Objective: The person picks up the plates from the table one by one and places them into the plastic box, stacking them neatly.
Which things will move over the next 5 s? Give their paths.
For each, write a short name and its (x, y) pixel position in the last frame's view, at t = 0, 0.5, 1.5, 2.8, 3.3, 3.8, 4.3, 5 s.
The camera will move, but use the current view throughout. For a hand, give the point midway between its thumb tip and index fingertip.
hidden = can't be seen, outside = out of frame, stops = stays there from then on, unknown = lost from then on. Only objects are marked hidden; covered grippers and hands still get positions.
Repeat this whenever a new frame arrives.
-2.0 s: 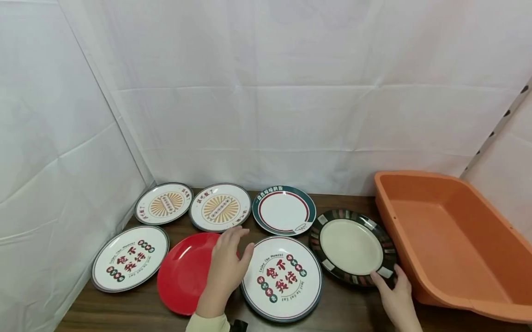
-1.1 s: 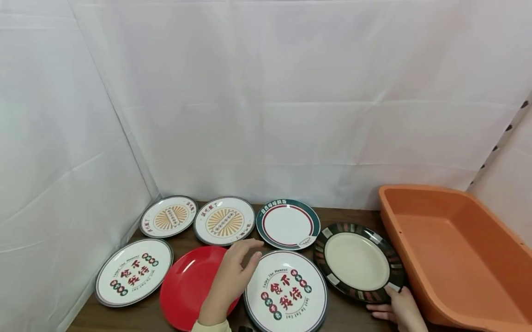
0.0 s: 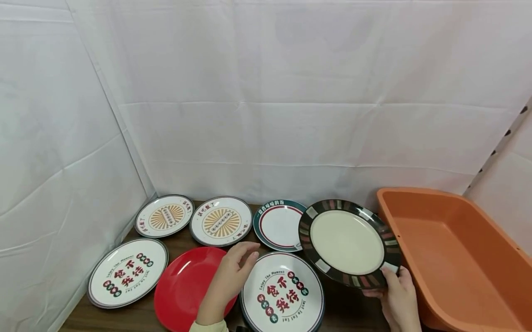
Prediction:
cream plate with dark striped rim: (348, 243) (324, 232) (296, 249) (296, 258) (296, 252) (279, 245) (271, 236) (262, 232)
orange plastic box: (456, 259) (456, 259) (456, 259) (456, 259) (456, 259) (456, 259) (444, 259) (408, 259)
left hand: (262, 246) (265, 240) (254, 239) (255, 236) (257, 238) (240, 234) (233, 233) (223, 231)
right hand: (382, 258) (364, 248) (339, 251) (340, 249) (361, 239) (419, 265) (405, 275) (354, 275)

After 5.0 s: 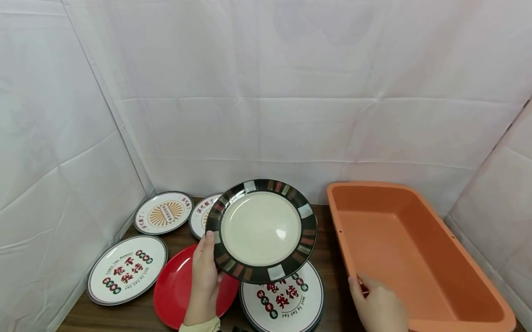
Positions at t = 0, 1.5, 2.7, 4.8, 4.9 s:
cream plate with dark striped rim: (261, 230) (287, 235) (386, 194) (366, 227) (365, 228)
orange plastic box: (407, 255) (392, 260) stops
left hand: (222, 229) (244, 227) (345, 185) (336, 226) (337, 226)
right hand: (353, 271) (359, 236) (434, 192) unknown

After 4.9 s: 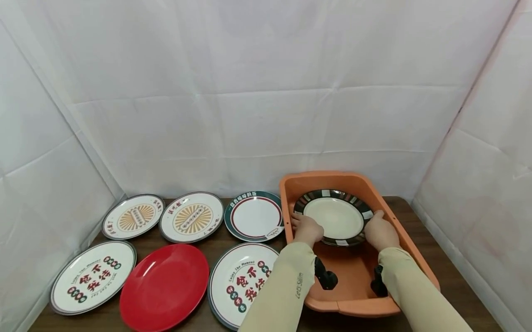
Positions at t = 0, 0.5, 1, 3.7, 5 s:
cream plate with dark striped rim: (334, 218) (334, 221) (332, 223) (325, 229) (325, 229)
left hand: (306, 218) (313, 223) (325, 226) (217, 242) (227, 261)
right hand: (377, 218) (371, 219) (370, 220) (252, 288) (289, 277)

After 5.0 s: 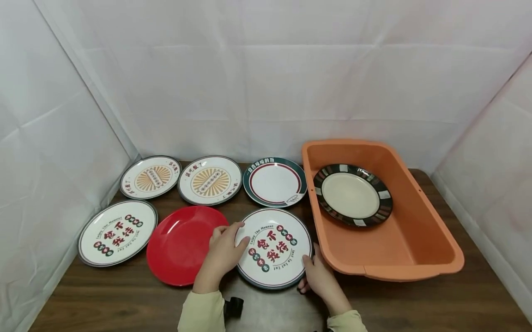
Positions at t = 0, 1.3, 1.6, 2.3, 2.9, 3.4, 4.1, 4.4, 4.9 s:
white plate with red characters: (273, 247) (269, 242) (264, 246) (269, 239) (344, 178) (372, 161) (363, 182) stops
left hand: (249, 228) (239, 218) (232, 219) (230, 208) (295, 157) (326, 146) (328, 168) (330, 171) (339, 180)

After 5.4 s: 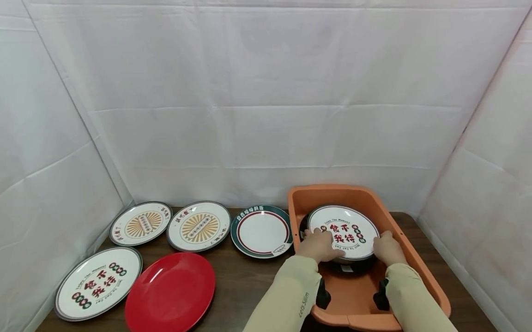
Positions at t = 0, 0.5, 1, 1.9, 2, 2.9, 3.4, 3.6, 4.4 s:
left hand: (337, 245) (337, 255) (336, 256) (331, 257) (331, 257) (330, 259) (335, 255) (341, 231) (243, 235)
right hand: (379, 236) (377, 238) (375, 239) (373, 241) (373, 241) (372, 240) (373, 233) (370, 215) (312, 254)

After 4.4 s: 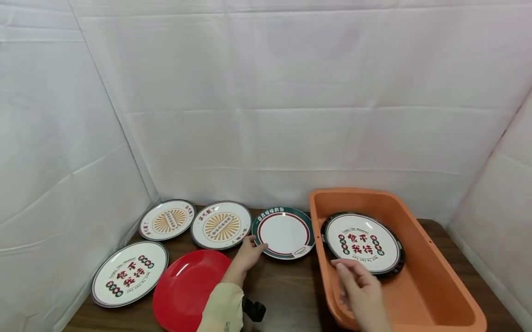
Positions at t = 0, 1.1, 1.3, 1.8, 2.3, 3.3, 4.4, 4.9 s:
white plate with teal rim: (283, 232) (285, 233) (285, 234) (273, 230) (271, 251) (276, 281) (328, 257) (359, 219)
left hand: (264, 236) (264, 231) (263, 229) (250, 226) (240, 236) (249, 247) (285, 226) (316, 192)
right hand: (336, 258) (308, 258) (307, 259) (310, 257) (316, 252) (322, 250) (379, 234) (408, 205)

